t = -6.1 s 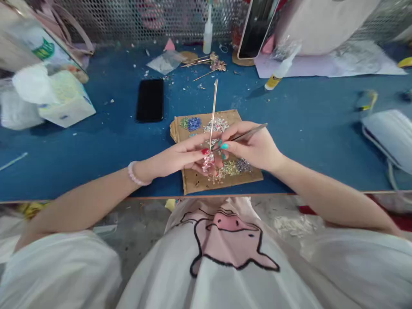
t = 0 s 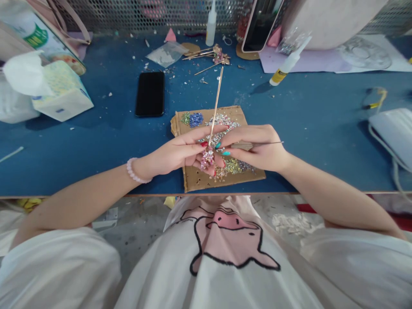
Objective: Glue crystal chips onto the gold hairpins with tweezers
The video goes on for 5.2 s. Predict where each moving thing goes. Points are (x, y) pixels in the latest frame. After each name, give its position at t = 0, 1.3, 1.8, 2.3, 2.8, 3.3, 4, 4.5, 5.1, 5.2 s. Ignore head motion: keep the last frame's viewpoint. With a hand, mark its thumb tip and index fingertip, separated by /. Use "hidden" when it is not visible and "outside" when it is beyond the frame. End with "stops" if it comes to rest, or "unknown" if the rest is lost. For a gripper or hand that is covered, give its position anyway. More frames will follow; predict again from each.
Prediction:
gold hairpin with pink crystal flowers: (214, 119) (214, 119) (208, 115) (212, 120) (217, 128) (219, 131) (220, 131) (221, 129) stops
metal tweezers: (249, 143) (250, 144) (251, 133) (250, 134) (248, 137) (245, 140) (246, 141) (248, 141) stops
left hand: (209, 146)/(228, 127) (209, 145)/(226, 126) (206, 139)/(223, 121) (210, 144)/(223, 124) (214, 169)/(233, 130) (214, 175)/(235, 133) (212, 169)/(236, 138) (213, 151)/(229, 134) stops
right hand: (223, 153)/(219, 151) (224, 152)/(220, 153) (227, 140)/(224, 139) (225, 142)/(224, 139) (224, 146)/(226, 142) (222, 149)/(227, 147) (223, 150)/(227, 147) (226, 150)/(229, 146) stops

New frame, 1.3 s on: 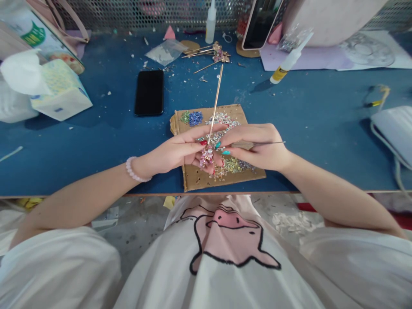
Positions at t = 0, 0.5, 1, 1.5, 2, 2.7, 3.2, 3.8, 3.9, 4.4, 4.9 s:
gold hairpin with pink crystal flowers: (214, 118) (208, 114) (212, 118) (217, 127) (218, 130) (220, 130) (221, 128) stops
metal tweezers: (250, 143) (251, 132) (250, 133) (247, 136) (245, 139) (246, 140) (248, 140) stops
left hand: (209, 144)/(226, 125) (206, 138)/(222, 119) (210, 143)/(223, 123) (214, 168)/(233, 129) (213, 175)/(235, 132) (211, 168)/(236, 136) (213, 150)/(229, 133) (212, 153)/(227, 133) stops
right hand: (224, 151)/(220, 152) (227, 139)/(224, 138) (225, 141)/(224, 138) (224, 145)/(226, 141) (222, 149)/(227, 146) (223, 150)/(227, 146) (225, 149)/(229, 145) (226, 150)/(230, 145) (227, 148)/(229, 144) (226, 150)/(229, 146) (227, 151)/(231, 147)

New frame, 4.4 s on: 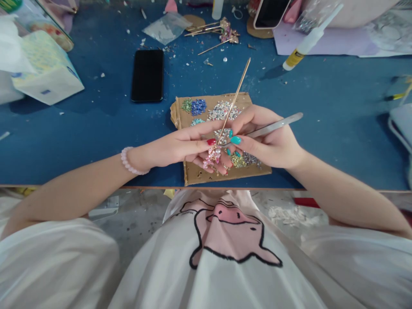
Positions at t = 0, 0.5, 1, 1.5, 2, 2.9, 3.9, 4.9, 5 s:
gold hairpin with pink crystal flowers: (228, 115) (228, 115) (228, 116) (228, 115) (231, 115) (215, 124) (218, 137) (209, 150) (209, 152)
metal tweezers: (261, 131) (262, 132) (261, 133) (262, 131) (291, 126) (252, 147) (259, 153) (271, 161) (271, 160)
left hand: (215, 145)/(234, 122) (215, 145)/(236, 124) (217, 147)/(237, 125) (215, 145)/(238, 124) (217, 142)/(237, 123) (212, 139)/(219, 143) (218, 137)/(223, 146) (207, 149)/(224, 152) (208, 153)/(223, 154)
right hand: (233, 142)/(236, 138) (235, 143)/(239, 139) (232, 143)/(237, 141) (233, 143)/(236, 141) (257, 130)/(243, 135) (231, 134)/(231, 140) (240, 150)/(224, 138) (244, 169)/(232, 167) (243, 169)/(232, 167)

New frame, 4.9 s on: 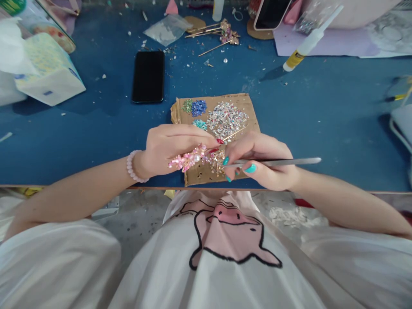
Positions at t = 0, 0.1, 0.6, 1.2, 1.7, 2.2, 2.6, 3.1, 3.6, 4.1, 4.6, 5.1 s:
gold hairpin with pink crystal flowers: (209, 151) (209, 153) (209, 155) (221, 155) (220, 143) (216, 135) (217, 133) (221, 131) (223, 129) (220, 131) stops
metal tweezers: (270, 162) (270, 161) (279, 146) (281, 134) (275, 134) (272, 133) (255, 141) (251, 143) (250, 144) (258, 147) hidden hidden
left hand: (207, 150)/(224, 153) (208, 154)/(223, 155) (205, 147)/(217, 151) (210, 151)/(226, 160) (215, 151)/(219, 149) (214, 144)/(214, 134) (216, 143)/(217, 127) (218, 145)/(220, 127) (223, 147)/(219, 127) (221, 147)/(220, 130) (220, 144)/(220, 131) (224, 146)/(219, 132)
right hand: (244, 170)/(232, 169) (243, 170)/(231, 168) (282, 130)/(224, 138) (276, 115)/(226, 134) (266, 117)/(225, 135) (244, 126)/(233, 133) (224, 156)/(233, 144) (221, 160)/(229, 150) (220, 159)/(228, 151) (226, 152)/(229, 147) (224, 166)/(226, 168) (223, 168)/(222, 171)

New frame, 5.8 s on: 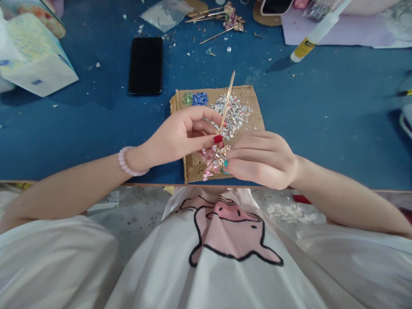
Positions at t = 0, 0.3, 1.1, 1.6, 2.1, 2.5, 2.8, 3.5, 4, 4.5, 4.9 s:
gold hairpin with pink crystal flowers: (221, 127) (222, 126) (223, 123) (216, 106) (218, 107) (218, 108) (219, 107) (205, 104) (202, 102) stops
metal tweezers: hidden hidden (256, 170) (266, 153) (264, 155) (265, 156) (266, 157) (274, 152) stops
left hand: (226, 143)/(222, 128) (227, 143)/(224, 127) (227, 140)/(224, 127) (221, 136)/(218, 120) (220, 136)/(219, 123) (220, 136)/(219, 123) (222, 138)/(220, 123) (219, 135)/(214, 127) (219, 134)/(212, 125) (218, 135)/(216, 125) (221, 133)/(213, 126)
right hand: (228, 168)/(228, 172) (229, 167)/(227, 172) (222, 171)/(226, 166) (227, 163)/(236, 153) (227, 167)/(233, 157) (226, 165)/(234, 158) (227, 165)/(233, 160) (229, 161)/(241, 154) (226, 154)/(241, 153) (229, 153)/(238, 154) (228, 154)/(238, 156)

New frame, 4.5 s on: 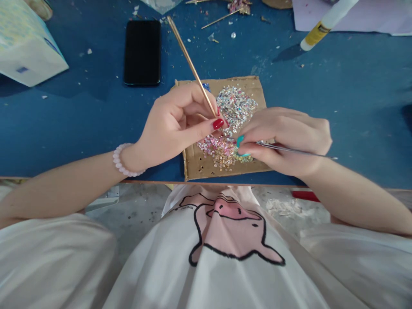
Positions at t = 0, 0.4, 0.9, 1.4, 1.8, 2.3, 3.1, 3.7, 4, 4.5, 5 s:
metal tweezers: (282, 149) (283, 150) (284, 154) (283, 154) (282, 154) (281, 153) (279, 159) (283, 159) (284, 156) stops

